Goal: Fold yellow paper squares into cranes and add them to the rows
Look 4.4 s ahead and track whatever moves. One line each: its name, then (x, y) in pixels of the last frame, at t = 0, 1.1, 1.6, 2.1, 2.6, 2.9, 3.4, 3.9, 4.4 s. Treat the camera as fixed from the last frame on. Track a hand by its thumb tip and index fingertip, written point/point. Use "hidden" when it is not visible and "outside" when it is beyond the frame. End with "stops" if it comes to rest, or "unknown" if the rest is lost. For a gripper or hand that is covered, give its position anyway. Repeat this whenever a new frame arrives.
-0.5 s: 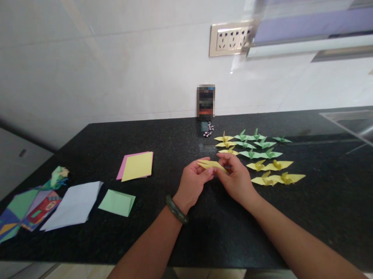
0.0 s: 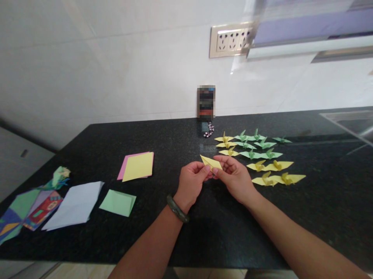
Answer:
partly folded yellow paper crane: (212, 163) (209, 166) (213, 164) (209, 167) (210, 167) (211, 167) (205, 164) (203, 163) (209, 168)
left hand: (212, 166)/(212, 169) (208, 165)/(212, 170) (211, 168)/(216, 168) (211, 165)/(213, 167) (210, 165)/(213, 169) (214, 169)/(216, 170) (207, 162)/(208, 166) (208, 165)/(206, 161) (213, 167)/(213, 162)
right hand: (213, 168)/(215, 159) (214, 167)/(216, 173) (215, 170)/(217, 178) (212, 171)/(215, 173) (215, 169)/(216, 173) (214, 169)/(217, 176) (211, 175)/(207, 174) (209, 180)/(203, 170) (212, 168)/(212, 167)

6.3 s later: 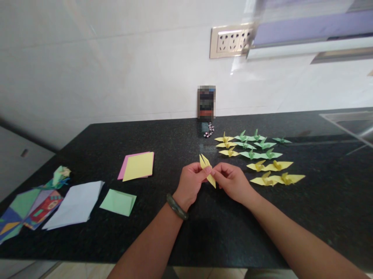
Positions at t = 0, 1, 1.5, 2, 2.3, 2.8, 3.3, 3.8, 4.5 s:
partly folded yellow paper crane: (207, 170) (202, 166) (212, 171) (217, 177) (217, 179) (217, 182) (216, 179) (209, 167) (211, 166)
left hand: (214, 168)/(212, 172) (208, 163)/(206, 168) (219, 172)/(216, 177) (220, 177)/(218, 183) (219, 177)/(216, 186) (224, 180)/(217, 189) (225, 178)/(220, 184) (215, 167)/(215, 169) (211, 169)/(216, 169)
right hand: (210, 171)/(213, 178) (209, 173)/(213, 181) (215, 165)/(216, 171) (211, 172)/(216, 175) (213, 170)/(218, 176) (217, 164)/(220, 171) (216, 165)/(221, 174) (212, 168)/(213, 169) (215, 168)/(216, 169)

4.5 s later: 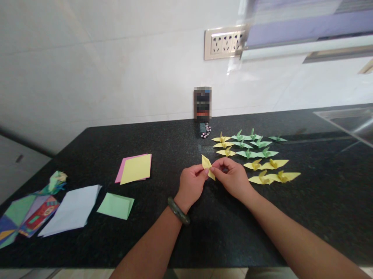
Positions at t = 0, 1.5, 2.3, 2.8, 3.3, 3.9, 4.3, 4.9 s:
left hand: (208, 170)/(213, 169) (208, 169)/(211, 168) (210, 168)/(209, 168) (208, 170)/(212, 172) (207, 169)/(210, 170) (207, 168)/(204, 159) (208, 169)/(209, 171) (209, 169)/(207, 173)
right hand: (212, 169)/(213, 169) (212, 170)/(208, 172) (215, 167)/(212, 170) (213, 167)/(212, 169) (212, 169)/(211, 171) (210, 168)/(211, 171) (209, 170)/(214, 174) (209, 172)/(213, 179)

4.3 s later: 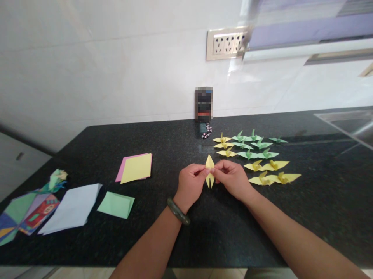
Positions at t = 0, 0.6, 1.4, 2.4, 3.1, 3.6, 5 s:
left hand: (209, 169)/(210, 171) (210, 169)/(208, 173) (210, 169)/(207, 178) (210, 169)/(209, 183) (206, 167)/(203, 181) (208, 168)/(207, 180) (219, 179)/(215, 186)
right hand: (210, 170)/(215, 174) (209, 173)/(213, 179) (208, 177)/(217, 182) (206, 181)/(210, 188) (205, 179)/(212, 184) (203, 180)/(210, 186) (215, 163)/(225, 175)

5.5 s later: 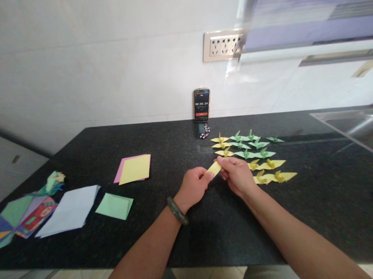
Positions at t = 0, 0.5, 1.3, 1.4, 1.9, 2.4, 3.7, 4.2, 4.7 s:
partly folded yellow paper crane: (214, 170) (213, 163) (210, 165) (210, 165) (209, 165) (208, 165) (206, 166) (206, 166) (214, 166)
left hand: (212, 173)/(209, 182) (213, 172)/(210, 183) (209, 167)/(208, 172) (211, 168)/(209, 172) (210, 169)/(208, 171) (211, 169)/(206, 169) (206, 165)/(208, 170) (206, 166)/(207, 167) (211, 169)/(210, 168)
right hand: (218, 157)/(220, 167) (212, 162)/(221, 174) (209, 168)/(216, 173) (209, 168)/(219, 174) (210, 167)/(212, 171) (209, 167)/(214, 165) (214, 172)/(204, 173) (206, 171)/(208, 171) (211, 165)/(212, 170)

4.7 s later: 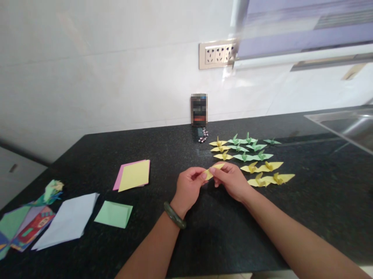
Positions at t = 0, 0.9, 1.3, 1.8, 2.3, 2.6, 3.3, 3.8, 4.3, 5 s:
partly folded yellow paper crane: (213, 170) (207, 176) (205, 171) (205, 172) (202, 175) (205, 171) (211, 174) (210, 170) (204, 168) (208, 170)
left hand: (209, 173)/(209, 173) (206, 171)/(206, 173) (210, 174)/(209, 166) (207, 173)/(209, 171) (201, 169)/(205, 174) (202, 168)/(205, 168) (215, 178)/(214, 185) (212, 176)/(209, 175) (203, 170)/(206, 174) (205, 171)/(207, 168)
right hand: (210, 170)/(211, 174) (209, 175)/(210, 178) (207, 177)/(203, 175) (205, 177)/(207, 180) (202, 181)/(208, 179) (206, 175)/(208, 183) (211, 167)/(214, 172) (208, 171)/(214, 179) (207, 175)/(203, 171) (208, 174)/(210, 178)

